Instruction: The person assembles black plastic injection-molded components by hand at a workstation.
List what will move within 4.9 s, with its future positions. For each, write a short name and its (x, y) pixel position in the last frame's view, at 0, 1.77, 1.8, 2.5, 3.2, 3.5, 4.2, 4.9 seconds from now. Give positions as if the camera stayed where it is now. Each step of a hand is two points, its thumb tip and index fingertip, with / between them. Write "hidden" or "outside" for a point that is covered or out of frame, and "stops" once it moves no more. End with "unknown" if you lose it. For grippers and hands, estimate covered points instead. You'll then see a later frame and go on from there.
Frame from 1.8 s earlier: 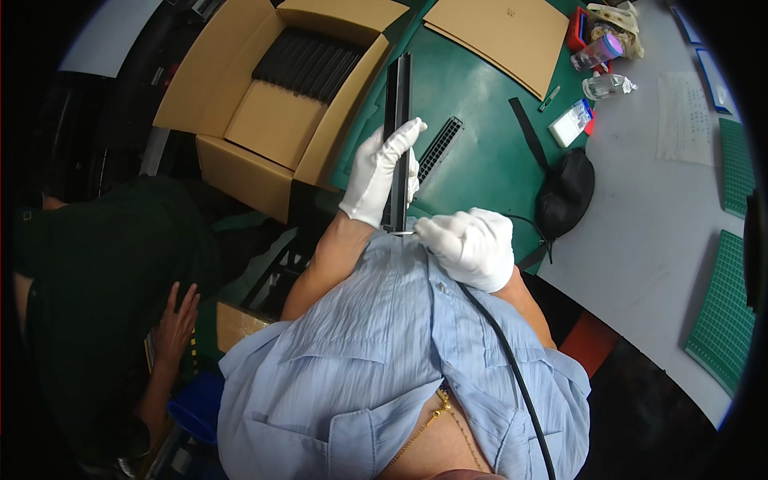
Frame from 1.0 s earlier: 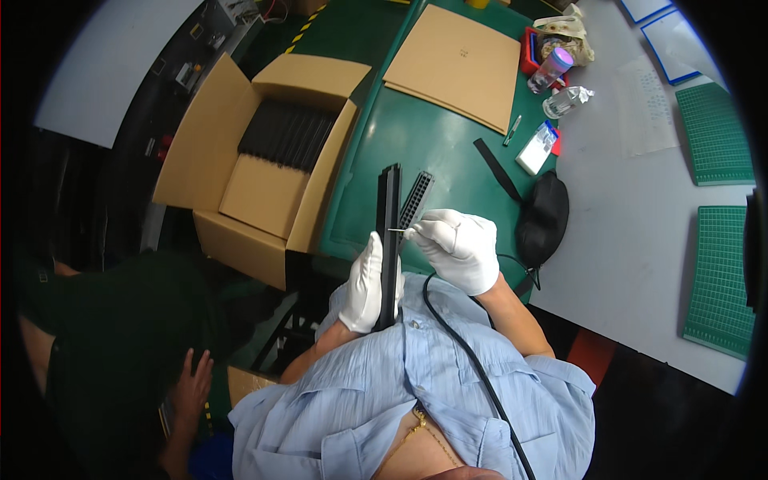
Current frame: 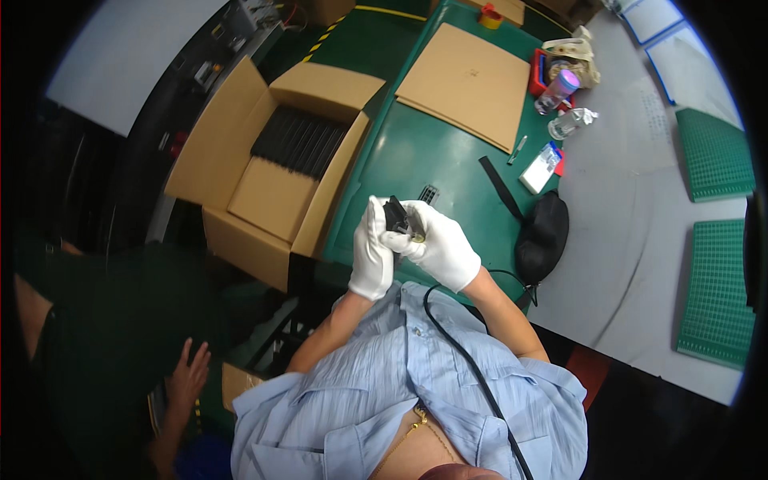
long black plastic grille strip: (396, 218) (357, 196) (357, 207) (358, 215) (385, 243) (394, 245) (379, 229) (383, 242)
slim metal trimming knife: (418, 238) hidden hidden hidden (405, 232) (423, 181) (409, 221) (405, 237)
left hand: (367, 204)/(398, 215) (356, 156)/(341, 154) (360, 159)/(360, 160) (374, 167)/(380, 176) (368, 213)/(394, 236) (373, 217)/(400, 245) (360, 197)/(383, 235) (374, 215)/(390, 239)
right hand: (383, 241)/(395, 215) (379, 259)/(393, 233) (368, 273)/(385, 238) (408, 295)/(393, 286) (413, 237)/(414, 230) (426, 192)/(429, 183) (412, 228)/(417, 215) (425, 248)/(412, 235)

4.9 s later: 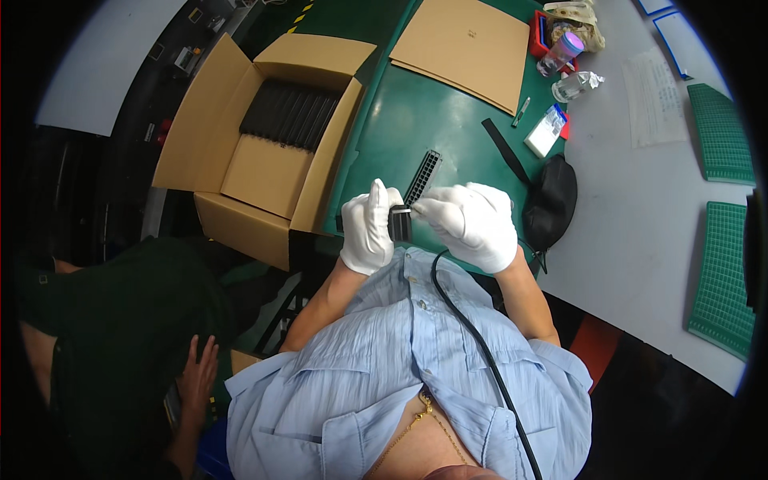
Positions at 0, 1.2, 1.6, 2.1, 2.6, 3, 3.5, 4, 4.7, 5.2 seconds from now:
long black plastic grille strip: (394, 223) (384, 161) stops
long black plastic grille strip: (416, 188) (416, 188) (423, 181) (411, 194) (386, 185) (388, 182) (385, 184) (410, 212) (436, 206) (402, 186)
slim metal trimming knife: (413, 210) hidden hidden hidden (416, 223) (407, 235) (407, 260) (420, 215) (446, 140) (427, 200)
left hand: (378, 189)/(396, 212) (383, 183)/(375, 157) (379, 176)/(383, 173) (399, 151)/(424, 165) (390, 134)/(413, 152) (395, 136)/(413, 153) (379, 138)/(409, 156) (381, 185)/(411, 214) (394, 190)/(419, 226) (364, 159)/(402, 201)
right hand: (435, 221)/(421, 208) (414, 173)/(435, 171) (415, 186)/(433, 179) (423, 212)/(399, 187) (419, 225)/(429, 212) (417, 239)/(419, 232) (419, 264)/(418, 255) (426, 219)/(434, 213) (446, 152)/(455, 141) (427, 195)/(438, 183)

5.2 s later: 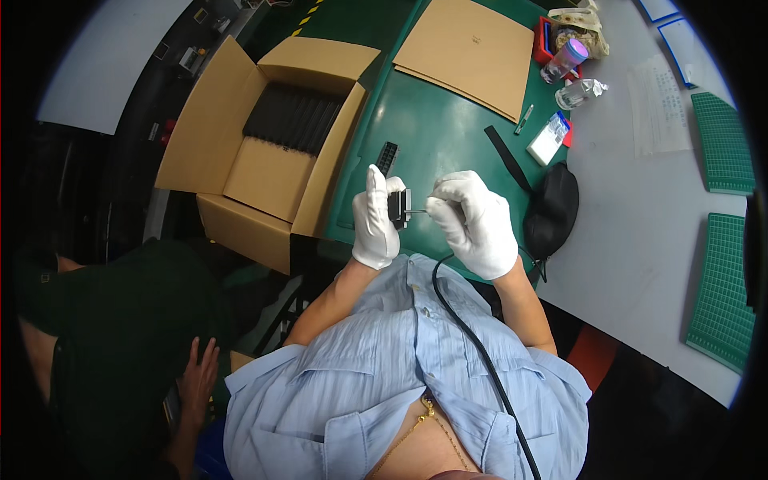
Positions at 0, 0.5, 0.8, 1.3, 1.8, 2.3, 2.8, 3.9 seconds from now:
long black plastic grille strip: (397, 206) (402, 217) (402, 228) (402, 171) (380, 173) (384, 177) (400, 223) (400, 211)
slim metal trimming knife: (426, 211) (421, 242) (430, 214) (410, 212) (393, 210) (398, 254) (424, 202) (420, 210)
left hand: (364, 168)/(402, 210) (373, 176)/(401, 215) (380, 186)/(400, 222) (381, 119)/(358, 95) (379, 131)/(388, 129) (386, 134)/(398, 140) (382, 186)/(411, 207) (370, 169)/(399, 213)
right hand: (426, 206)/(438, 194) (424, 242)/(435, 234) (428, 220)/(437, 212) (411, 207)/(420, 205) (408, 209)/(409, 198) (409, 261)/(410, 253) (422, 205)/(430, 199) (423, 212)/(431, 202)

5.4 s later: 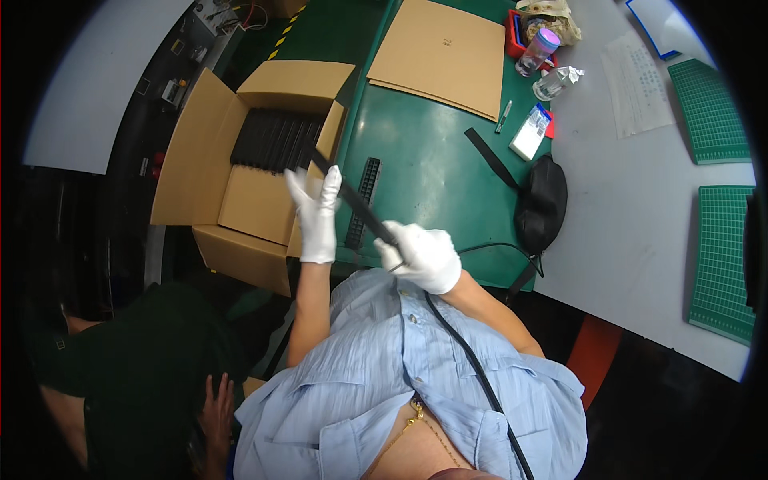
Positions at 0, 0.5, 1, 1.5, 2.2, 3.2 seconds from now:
long black plastic grille strip: (362, 202) (362, 202) (368, 185) (372, 193) (360, 192) (365, 241)
long black plastic grille strip: (354, 200) (348, 217) (411, 206) (422, 213) (386, 200) (383, 235)
slim metal trimming knife: (398, 264) (442, 195) (432, 158) stops
left hand: (331, 169)/(304, 165) (356, 205)/(345, 187) (372, 208)/(347, 191) (365, 198)/(355, 185) (376, 205)/(383, 196) (402, 256)/(406, 227)
right hand: (377, 243)/(384, 232) (418, 213)/(422, 184) (411, 212)/(405, 213) (425, 218)/(422, 208) (387, 232)/(397, 200) (403, 240)/(373, 232)

